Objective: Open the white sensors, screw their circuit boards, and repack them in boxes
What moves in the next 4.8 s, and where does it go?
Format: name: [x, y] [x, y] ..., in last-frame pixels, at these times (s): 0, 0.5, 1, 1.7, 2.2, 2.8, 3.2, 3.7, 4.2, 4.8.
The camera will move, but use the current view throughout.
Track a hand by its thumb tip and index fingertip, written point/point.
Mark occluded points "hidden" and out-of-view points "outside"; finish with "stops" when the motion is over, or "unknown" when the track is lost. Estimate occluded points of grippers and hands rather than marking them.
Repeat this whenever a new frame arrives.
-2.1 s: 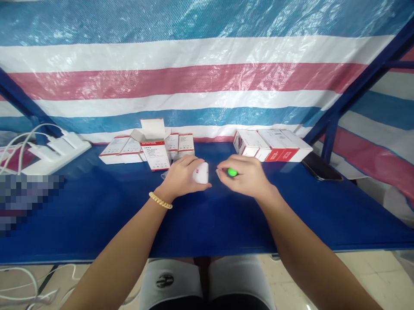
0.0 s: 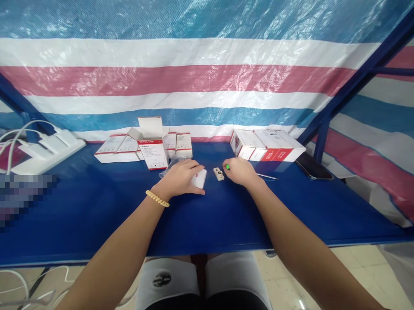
green and black screwdriver: [228, 167] [228, 166] [229, 157] [243, 163] stops
white sensor front cover: [199, 178] [199, 178] [204, 181] [201, 181] [206, 183] [209, 186] [207, 182] [203, 162] [204, 169] [205, 171]
left hand: [203, 192]/[204, 169] [203, 193]/[204, 168] [209, 199]/[211, 170] [190, 191]/[198, 168] [200, 195]/[207, 172] [205, 199]/[210, 181] [209, 197]/[210, 170] [191, 147]/[192, 171] [190, 149]/[192, 175] [201, 181]/[201, 166]
right hand: [226, 168]/[223, 169] [225, 168]/[224, 160] [226, 157]/[224, 155] [208, 193]/[199, 171] [205, 194]/[200, 180] [210, 196]/[208, 186] [209, 192]/[203, 177] [217, 151]/[218, 164] [211, 157]/[209, 169] [214, 167]/[203, 162]

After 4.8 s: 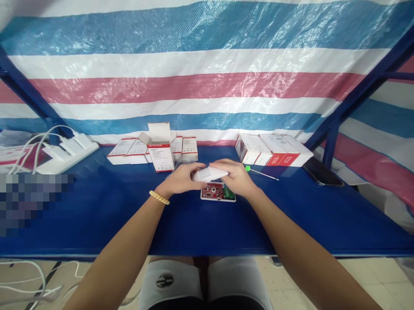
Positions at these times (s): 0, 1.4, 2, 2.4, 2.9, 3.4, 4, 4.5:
green and black screwdriver: [248, 168] [248, 168] [248, 168] [248, 168] [248, 168] [244, 167] [265, 131] [228, 152]
white sensor front cover: [210, 174] [211, 174] [197, 169] [200, 170] [196, 169] stops
left hand: [206, 184]/[206, 169] [204, 160]/[204, 179] [192, 174]/[191, 162] [196, 173]/[198, 169] [209, 200]/[211, 184] [212, 197]/[211, 179] [209, 202]/[212, 181] [212, 204]/[215, 187]
right hand: [219, 170]/[208, 166] [209, 166]/[220, 167] [222, 180]/[217, 180] [218, 185]/[212, 184] [218, 184]/[213, 185] [251, 171]/[253, 166] [260, 142]/[261, 129] [224, 160]/[223, 159]

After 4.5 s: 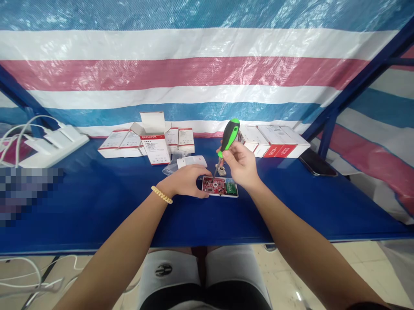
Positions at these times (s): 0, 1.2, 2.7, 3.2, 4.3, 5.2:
right hand: [222, 151]/[220, 150] [216, 154]/[222, 147] [219, 154]/[218, 137] [215, 155]/[220, 141] [214, 157]/[225, 146] [221, 150]/[215, 145]

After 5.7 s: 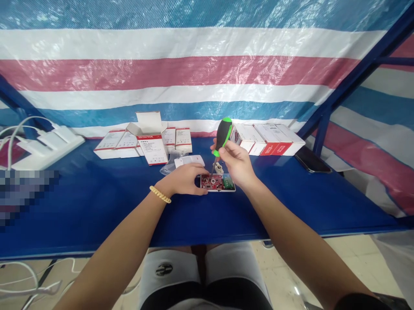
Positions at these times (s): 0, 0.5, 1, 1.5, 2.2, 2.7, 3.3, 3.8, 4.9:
green and black screwdriver: [221, 142] [220, 140] [224, 143] [223, 143] [229, 143] [239, 150] [243, 156] [247, 163] [247, 163]
left hand: [209, 192]/[210, 177] [208, 192]/[210, 178] [208, 193]/[209, 179] [212, 186]/[210, 182] [212, 180]/[210, 184] [200, 162]/[199, 165] [207, 164]/[205, 166] [208, 166]/[207, 158] [206, 195]/[211, 172]
right hand: [218, 147]/[214, 144] [215, 151]/[219, 142] [214, 154]/[215, 144] [212, 155]/[215, 147] [224, 153]/[219, 141] [239, 155]/[235, 153] [222, 154]/[219, 156] [211, 160]/[214, 164] [216, 177]/[214, 172]

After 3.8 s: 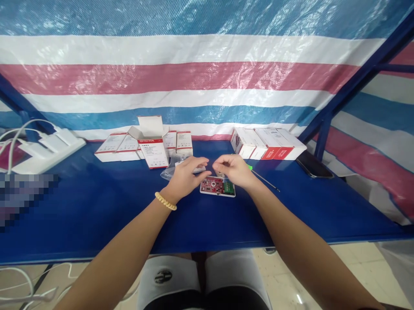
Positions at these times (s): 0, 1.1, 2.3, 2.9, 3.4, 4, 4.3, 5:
red circuit board: [212, 185] [212, 186] [201, 184] [201, 183] [204, 184] [203, 177] [208, 172] [212, 170]
green and blue battery: [229, 187] [229, 188] [215, 180] [221, 172] [221, 175] [230, 165] [229, 159] [230, 159]
left hand: [209, 171]/[208, 163] [207, 200]/[212, 176] [203, 197]/[201, 182] [205, 199]/[201, 182] [209, 193]/[209, 178] [208, 194]/[208, 175] [207, 183]/[207, 167] [208, 179]/[204, 162]
right hand: [212, 164]/[215, 169] [217, 181]/[216, 177] [211, 188]/[205, 173] [217, 173]/[214, 165] [212, 169]/[211, 167] [221, 156]/[223, 157] [214, 161]/[224, 157] [217, 167]/[224, 157]

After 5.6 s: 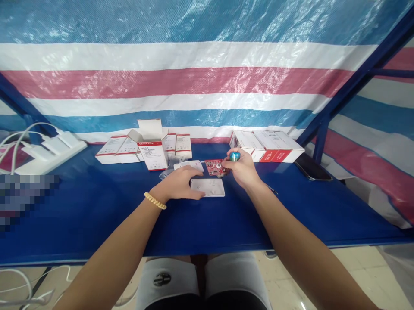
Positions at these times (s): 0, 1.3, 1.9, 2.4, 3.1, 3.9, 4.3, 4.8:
red circuit board: [215, 168] [218, 166] [217, 171] [213, 174] [210, 172] [207, 168] [206, 165] [212, 166]
green and blue battery: [235, 157] [238, 156] [235, 157] [230, 161] [229, 161] [234, 170] [229, 163] [237, 163]
left hand: [203, 192]/[203, 176] [195, 167]/[192, 173] [202, 183]/[193, 183] [202, 182]/[196, 181] [198, 170]/[205, 169] [201, 173]/[203, 171] [196, 165]/[200, 166] [199, 172]/[205, 170]
right hand: [221, 162]/[228, 155] [223, 158]/[233, 156] [218, 163]/[228, 159] [215, 166]/[224, 163] [214, 167]/[223, 163] [215, 165]/[224, 170] [208, 165]/[224, 163] [217, 165]/[233, 161]

